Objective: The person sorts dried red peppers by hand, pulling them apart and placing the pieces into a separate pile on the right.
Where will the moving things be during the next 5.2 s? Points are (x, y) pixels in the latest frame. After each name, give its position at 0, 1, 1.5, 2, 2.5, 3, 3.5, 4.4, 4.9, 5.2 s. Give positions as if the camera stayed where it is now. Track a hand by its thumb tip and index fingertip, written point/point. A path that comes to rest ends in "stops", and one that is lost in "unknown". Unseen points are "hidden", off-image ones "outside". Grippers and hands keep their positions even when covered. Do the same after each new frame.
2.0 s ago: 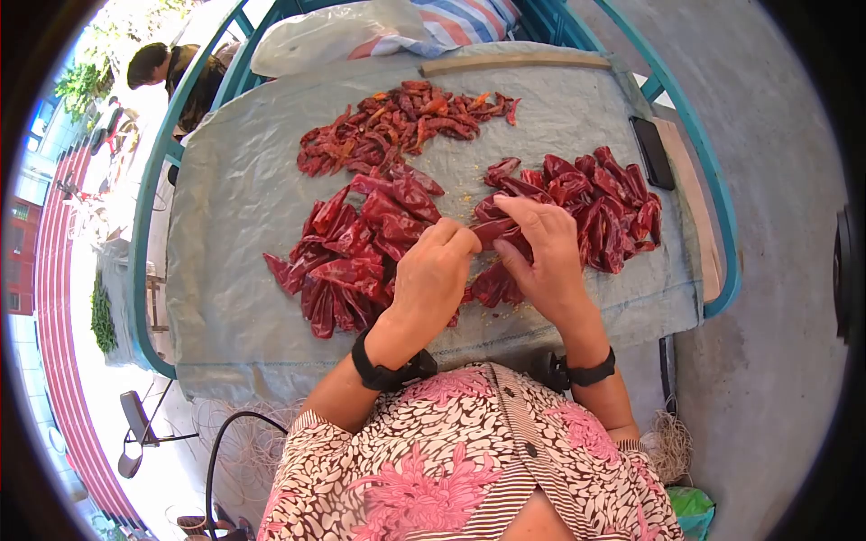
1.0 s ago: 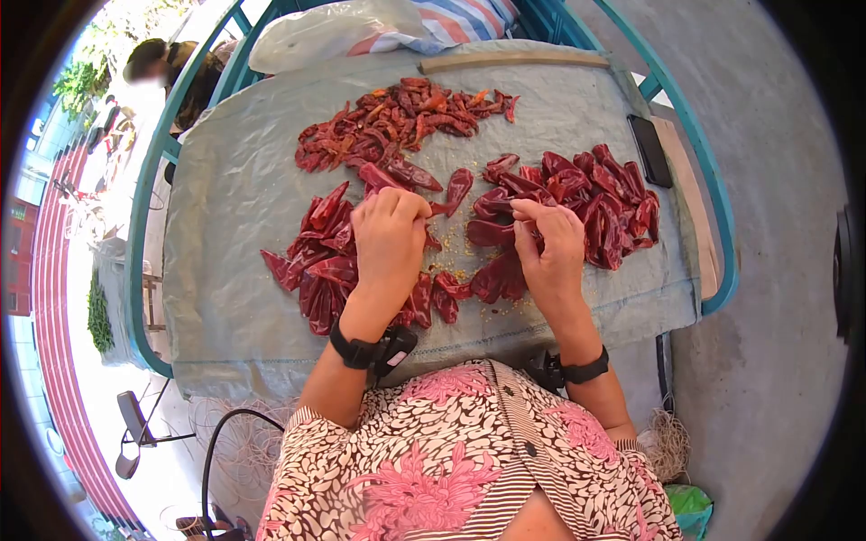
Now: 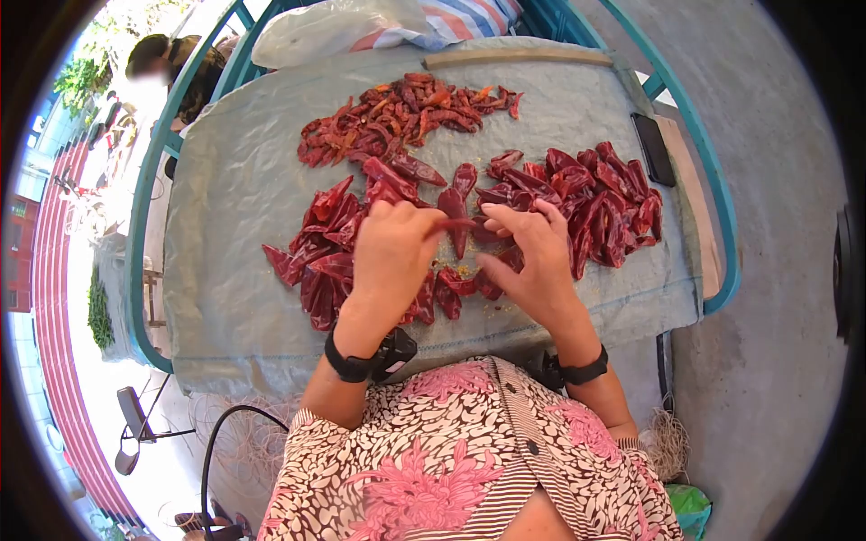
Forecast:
dark red dried pepper: (457, 225) (470, 240) (491, 227) (489, 225) hidden hidden hidden hidden hidden hidden
glossy dried red pepper: (388, 177) (388, 177) (388, 177) (437, 203) (504, 213) hidden hidden hidden hidden hidden
long dark red dried pepper: (421, 170) (421, 170) (421, 170) (421, 170) (421, 170) (474, 226) (470, 225) (470, 225) hidden hidden
plump dark red dried pepper: hidden hidden hidden hidden hidden hidden hidden (416, 187) (451, 231) (463, 215)
left hand: (435, 235)/(439, 218) (458, 255)/(464, 219) (403, 217)/(415, 189) (436, 216)/(438, 194) (418, 210)/(425, 171) (412, 215)/(422, 173) (408, 207)/(412, 180) (420, 204)/(418, 180) (452, 250)/(456, 216) (445, 229)/(440, 197)
right hand: (486, 245)/(486, 221) (476, 253)/(473, 222) (512, 229)/(511, 205) (503, 233)/(504, 199) (515, 224)/(507, 196) (503, 232)/(501, 200) (503, 238)/(501, 206) (487, 222)/(487, 190) (464, 241)/(465, 211) (486, 228)/(493, 211)

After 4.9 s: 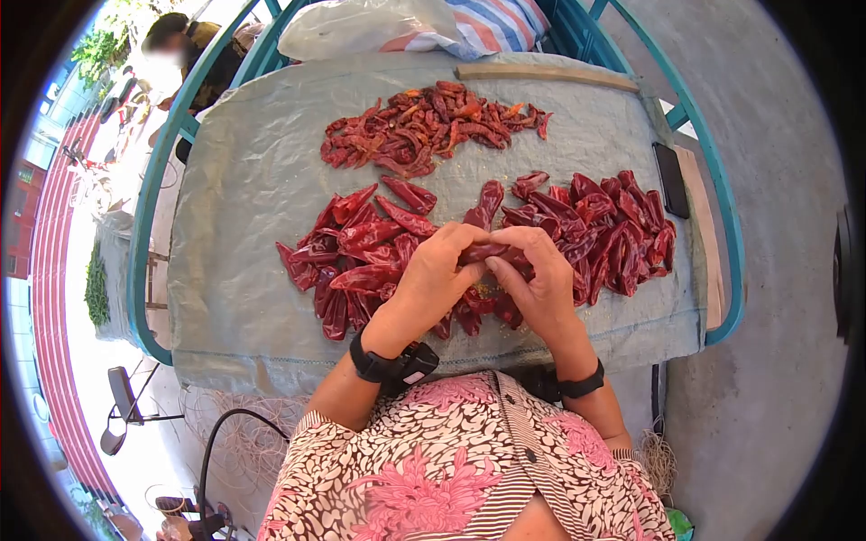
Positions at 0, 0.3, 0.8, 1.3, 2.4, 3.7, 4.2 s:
plump dark red dried pepper: (482, 252) (494, 237) (485, 232) (485, 232) hidden hidden hidden
wrinkled dark red dried pepper: (410, 193) (410, 193) (410, 193) (410, 193) (514, 275) hidden hidden
dark red dried pepper: hidden hidden hidden hidden hidden (431, 225) (485, 257)
left hand: (477, 269)/(485, 236) (471, 246)/(469, 213) (427, 215)/(432, 184) (416, 216)/(429, 194) (458, 240)/(472, 213) (419, 246)/(429, 219) (472, 272)/(476, 239)
right hand: (493, 262)/(498, 233) (515, 251)/(525, 236) (520, 243)/(526, 226) (483, 281)/(483, 251) (523, 245)/(521, 209) (522, 253)/(516, 227) (487, 269)/(488, 238)

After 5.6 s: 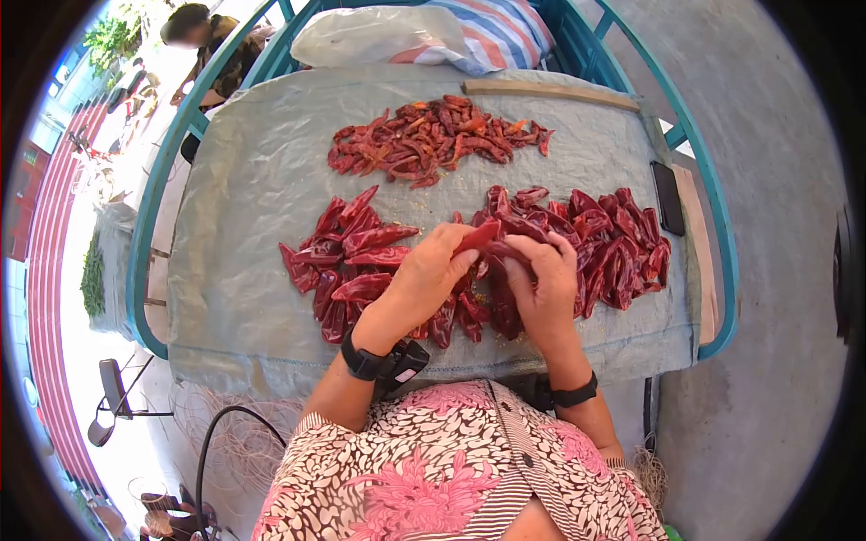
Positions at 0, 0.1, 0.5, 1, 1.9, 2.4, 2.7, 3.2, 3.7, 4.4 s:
dark red dried pepper: (506, 252) (522, 235) hidden hidden hidden hidden hidden hidden hidden hidden
pointed bright red dried pepper: (476, 239) (474, 230) (484, 255) (507, 229) (507, 229) hidden hidden hidden hidden hidden
wide dried red pepper: hidden hidden hidden hidden (472, 259) (506, 215) (503, 227) (503, 227) (503, 227) hidden
plump crimson dried pepper: hidden hidden hidden hidden hidden (393, 272) (393, 270) (481, 261) (485, 252) (485, 252)
left hand: (473, 256)/(477, 230) (462, 248)/(469, 228) (460, 271)/(468, 246) (398, 250)/(391, 230) (453, 246)/(448, 230) (389, 253)/(382, 229) (392, 278)/(384, 257) (432, 253)/(425, 231) (364, 234)/(358, 203) (371, 238)/(354, 206)
right hand: (507, 262)/(512, 237) (525, 250)/(536, 223) (512, 258)/(510, 237) (537, 253)/(550, 220) (482, 283)/(491, 239) (522, 246)/(536, 212) (526, 250)/(539, 217) (502, 263)/(505, 240) (515, 259)/(525, 229) (506, 254)/(521, 216)

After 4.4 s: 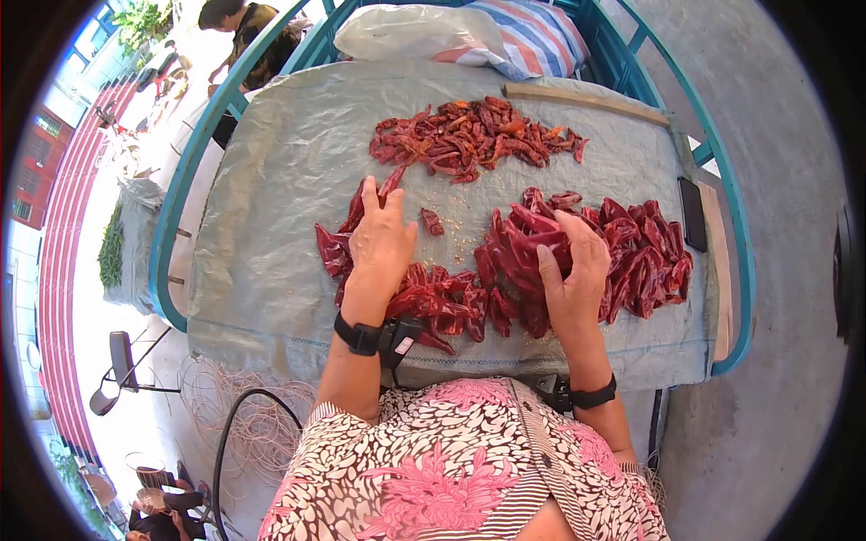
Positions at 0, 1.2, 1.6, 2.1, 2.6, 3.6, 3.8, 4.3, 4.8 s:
short dried red pepper piece: (432, 222) (446, 219) (468, 226) (536, 248) hidden hidden hidden hidden hidden
slim pale red dried pepper: (391, 183) (459, 210) (457, 209) (457, 209) (457, 209) (457, 209) (457, 209) (457, 209) hidden
crinkled dried red pepper: hidden (370, 205) (370, 205) (369, 195) (460, 247) hidden hidden hidden hidden
narrow dried red pepper: hidden hidden hidden hidden hidden (442, 252) (427, 257) (425, 269) hidden
left hand: (410, 227)/(395, 194) (435, 228)/(437, 208) (505, 260)/(520, 226) (367, 209)/(349, 195) (461, 255)/(459, 213) (409, 262)/(414, 246) (401, 253)/(402, 235) (395, 260)/(386, 236) (407, 256)/(406, 233)
right hand: (541, 251)/(559, 215) (574, 265)/(577, 237) outside/(448, 512) outside (506, 283)/(526, 212) (474, 272)/(465, 239) (488, 255)/(482, 244) (443, 286)/(447, 264) (458, 260)/(452, 220)

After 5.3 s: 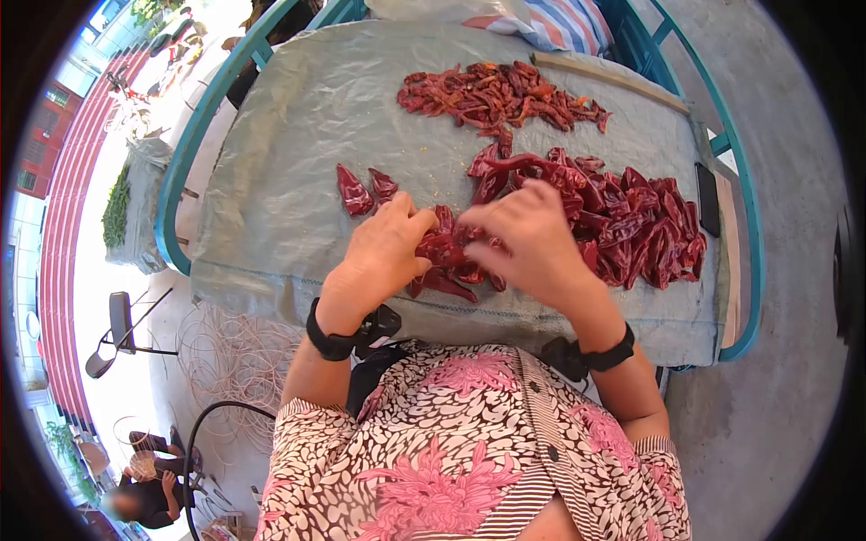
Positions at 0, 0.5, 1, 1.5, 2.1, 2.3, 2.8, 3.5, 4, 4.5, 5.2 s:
flat bright red dried pepper: hidden (439, 225) (504, 201) (484, 190) hidden hidden hidden hidden hidden hidden hidden
broad crimson dried pepper: hidden hidden hidden hidden (454, 181) (479, 194) (477, 187) (477, 187) (477, 187) hidden hidden
mottled dried red pepper: hidden (474, 262) (474, 262) (474, 262) (474, 262) (474, 262) (490, 265) (478, 236) (454, 204) (454, 194) (454, 194)
thin curved dried red pepper: (452, 287) (452, 287) (452, 287) (452, 287) (452, 287) (452, 287) (452, 287) (452, 287) (452, 287) (458, 269) (488, 245)
left hand: (422, 256)/(429, 224) (419, 229)/(425, 214) (455, 226)/(453, 193) (451, 238)/(462, 208) (455, 212)/(453, 175) (460, 218)/(471, 176) (475, 280)/(487, 241) (477, 254)/(488, 229) (436, 213)/(442, 188) (417, 252)/(405, 230) (423, 253)/(416, 222)
right hand: (478, 252)/(470, 216) (511, 216)/(511, 184) (526, 205)/(524, 186) (522, 218)/(520, 183) (534, 195)/(539, 165) (538, 195)/(540, 167) (511, 262)/(506, 241) (504, 239)/(492, 208) (503, 252)/(497, 226) (472, 281)/(466, 264) (501, 248)/(501, 214)

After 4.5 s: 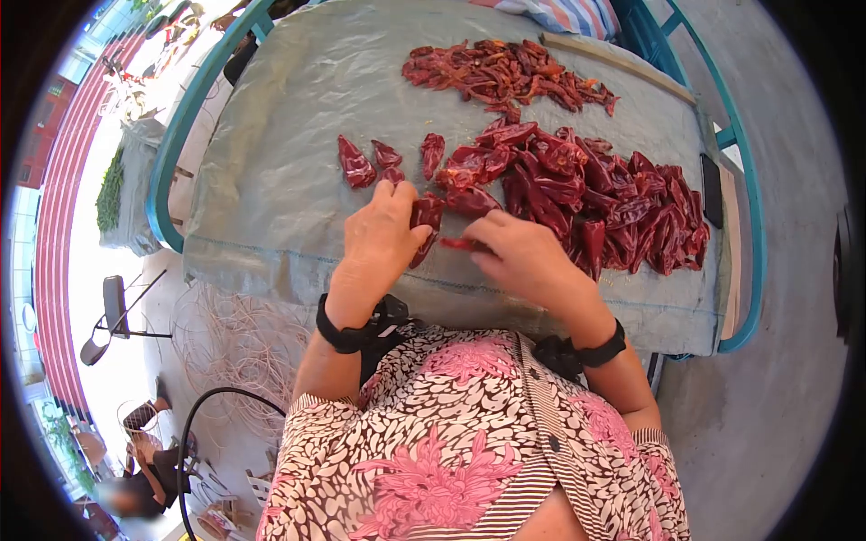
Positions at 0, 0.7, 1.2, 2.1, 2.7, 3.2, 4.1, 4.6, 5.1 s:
thin curved dried red pepper: (464, 245) (487, 208) hidden hidden hidden hidden hidden hidden hidden
long ridged dried red pepper: hidden hidden (391, 200) (476, 105) (495, 118) (479, 143) hidden hidden hidden
cone-shaped dried red pepper: (355, 162) (355, 162) (355, 162) (355, 162) (355, 162) (355, 162) (399, 166) (444, 164) (427, 145)
left hand: (421, 227)/(408, 203) (429, 226)/(422, 194) (398, 227)/(378, 183) (481, 117)/(467, 90) (471, 103)/(487, 105) (453, 98)/(455, 109) (400, 152)/(382, 147) (463, 105)/(464, 110) (420, 89)/(430, 91)
right hand: (478, 257)/(472, 239) (511, 223)/(511, 189) (486, 224)/(474, 199) (520, 144)/(536, 105) (519, 135)/(523, 115) (489, 150)/(505, 112) (512, 143)/(518, 114) (467, 178)/(465, 152) (516, 145)/(520, 118)

